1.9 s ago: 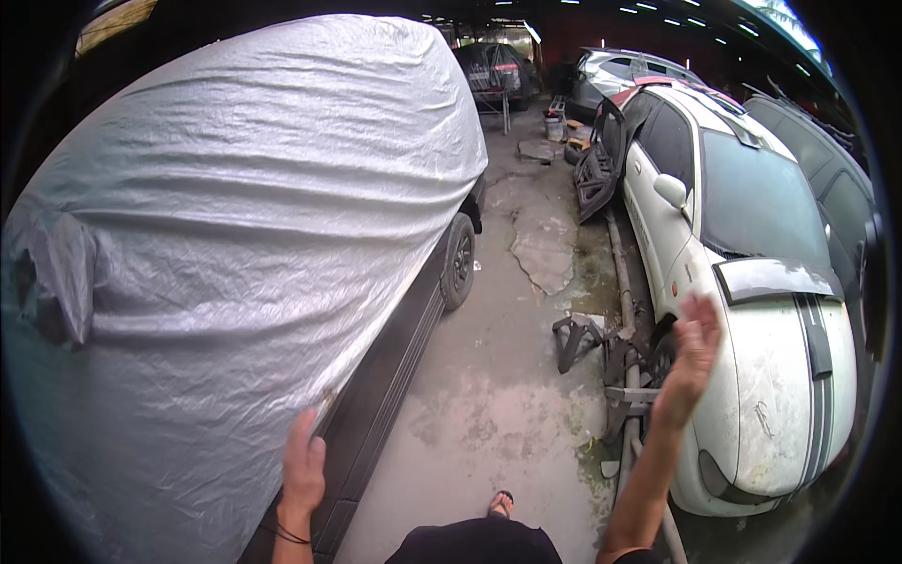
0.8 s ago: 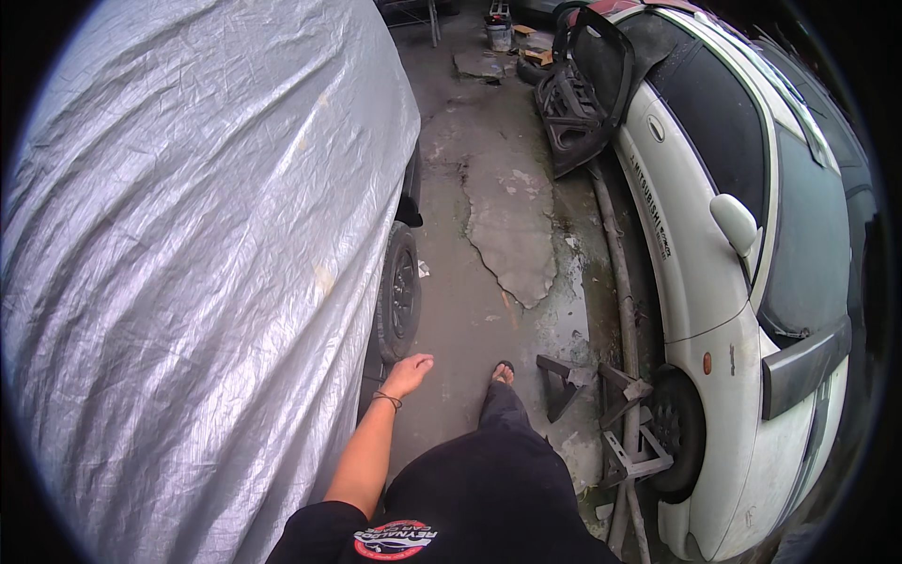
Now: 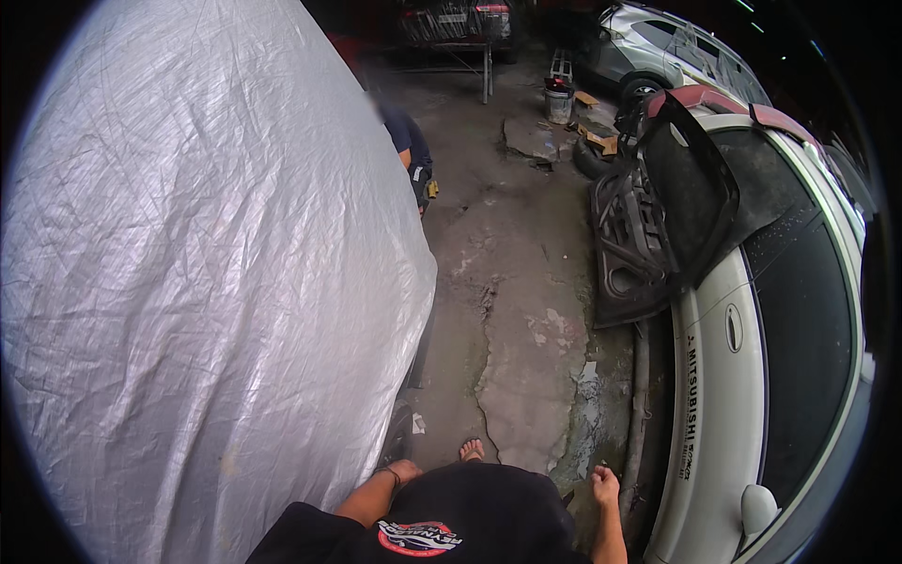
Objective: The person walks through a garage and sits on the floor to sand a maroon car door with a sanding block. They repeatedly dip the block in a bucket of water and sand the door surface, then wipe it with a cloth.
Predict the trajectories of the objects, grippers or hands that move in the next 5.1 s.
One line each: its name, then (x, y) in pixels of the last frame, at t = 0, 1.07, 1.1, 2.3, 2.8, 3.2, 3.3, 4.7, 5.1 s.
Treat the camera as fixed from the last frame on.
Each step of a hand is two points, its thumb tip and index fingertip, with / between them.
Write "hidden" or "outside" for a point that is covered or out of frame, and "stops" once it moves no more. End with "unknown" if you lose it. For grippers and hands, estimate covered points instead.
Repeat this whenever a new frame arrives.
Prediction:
left hand: (420, 478)/(418, 476) (461, 299)/(453, 308) (463, 288)/(456, 298) (419, 143)/(420, 149) (376, 81)/(374, 85) (362, 127)/(364, 131) (362, 124)/(364, 128) (315, 100)/(316, 103) (303, 91)/(302, 93)
right hand: (592, 476)/(596, 468) (595, 180)/(594, 181) (591, 186)/(590, 187) (479, 107)/(480, 110) (461, 121)/(464, 124) (409, 79)/(409, 81) (393, 68)/(393, 69) (362, 52)/(366, 49) (360, 57)/(364, 56)

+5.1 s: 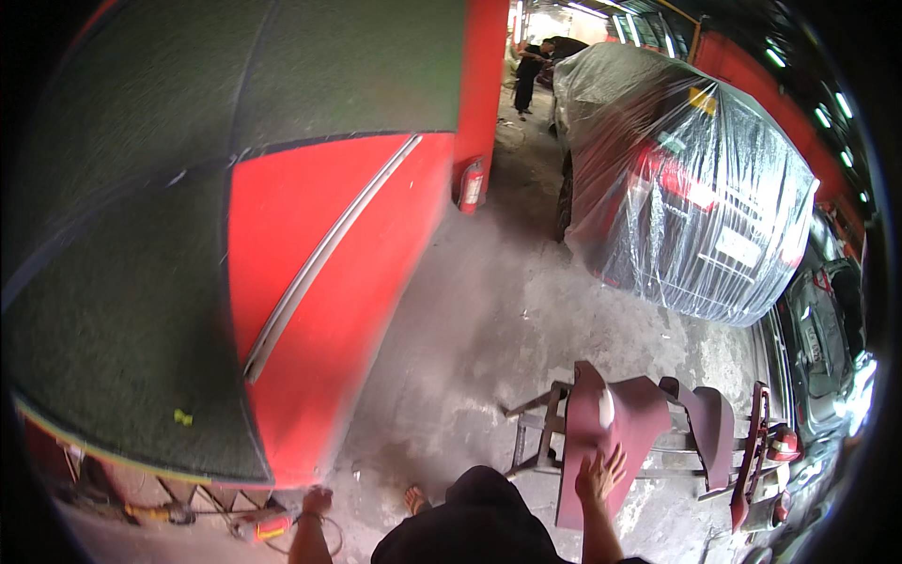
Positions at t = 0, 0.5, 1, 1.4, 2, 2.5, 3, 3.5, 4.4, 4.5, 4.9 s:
left hand: (329, 496)/(329, 496) (385, 379)/(383, 387) (420, 314)/(414, 326) (476, 193)/(472, 198) (513, 159)/(508, 166) (535, 149)/(533, 155) (523, 134)/(520, 139) (503, 146)/(502, 149) (526, 106)/(523, 109) (520, 103)/(518, 107) (511, 101)/(509, 104)
right hand: (586, 460)/(601, 449) (564, 328)/(570, 323) (538, 269)/(543, 274) (546, 295)/(549, 304) (552, 200)/(549, 208) (561, 157)/(561, 161) (556, 155)/(557, 163) (563, 147)/(563, 150) (553, 119)/(553, 121) (547, 111)/(547, 113) (546, 113)/(548, 116)

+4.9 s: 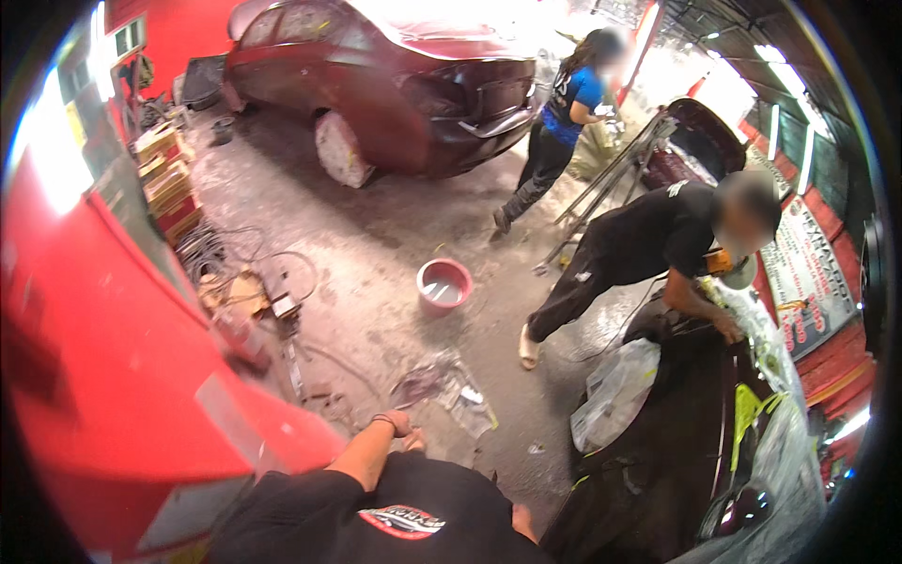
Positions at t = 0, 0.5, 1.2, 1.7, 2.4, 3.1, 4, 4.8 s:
left hand: (412, 431)/(402, 429) (368, 284)/(374, 300) (303, 340)/(320, 360) (258, 166)/(261, 177) (206, 191)/(208, 199) (206, 110)/(206, 115) (173, 110)/(174, 113) (173, 108)/(173, 109)
right hand: (509, 504)/(512, 508) (498, 407)/(500, 413) (394, 202)/(392, 201) (358, 192)/(364, 198) (252, 123)/(254, 124) (260, 140)/(262, 145) (228, 124)/(230, 125) (192, 98)/(194, 100)

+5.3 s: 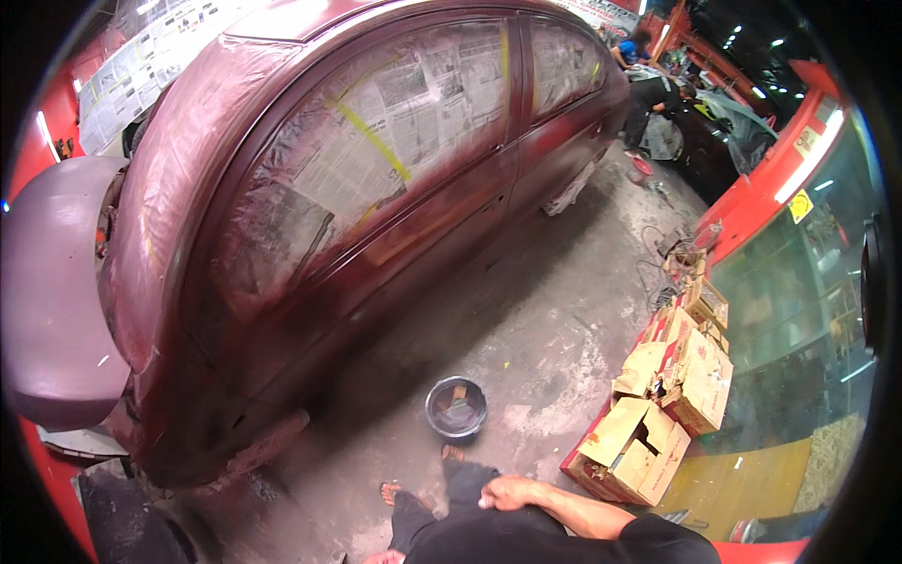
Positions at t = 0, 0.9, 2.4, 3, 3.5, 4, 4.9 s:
dark plastic water bucket: (457, 407) (461, 411) (378, 436) (372, 430) stops
left hand: (396, 538)/(398, 542) (441, 423)/(426, 417) (362, 455)/(357, 458) (345, 433)/(340, 432) (348, 430)/(343, 432) stops
right hand: (480, 505)/(486, 500) (492, 406)/(497, 401) (394, 431)/(386, 427) (382, 433)/(383, 429) (381, 429)/(383, 427) (362, 420)/(369, 415) (377, 433)/(374, 422)

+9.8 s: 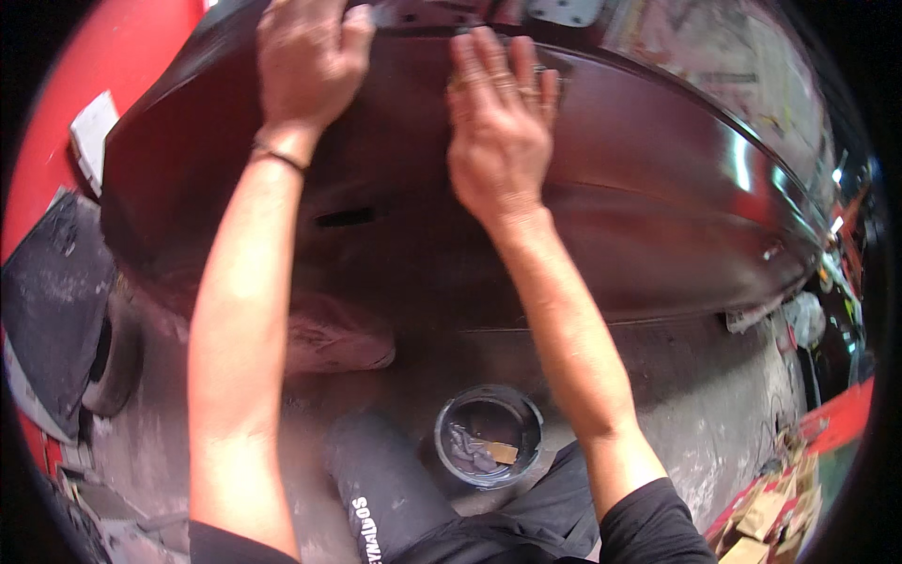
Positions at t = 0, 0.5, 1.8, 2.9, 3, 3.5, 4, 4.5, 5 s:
yellow sanding block with sandpaper: (507, 82) (686, 115) (596, 72) (605, 68) (565, 49) (535, 44) (509, 120) (528, 167) (619, 139)
left hand: (357, 1)/outside (334, 4)/outside (339, 9)/outside (368, 6)/outside (362, 7)/outside unknown
right hand: (451, 97)/(451, 55) (663, 106)/(670, 83) (559, 75)/(555, 51) (596, 72)/(585, 44) (553, 60)/(536, 33) (514, 56)/(496, 26) (469, 138)/(457, 92) (502, 184)/(496, 140) (586, 131)/(602, 91)

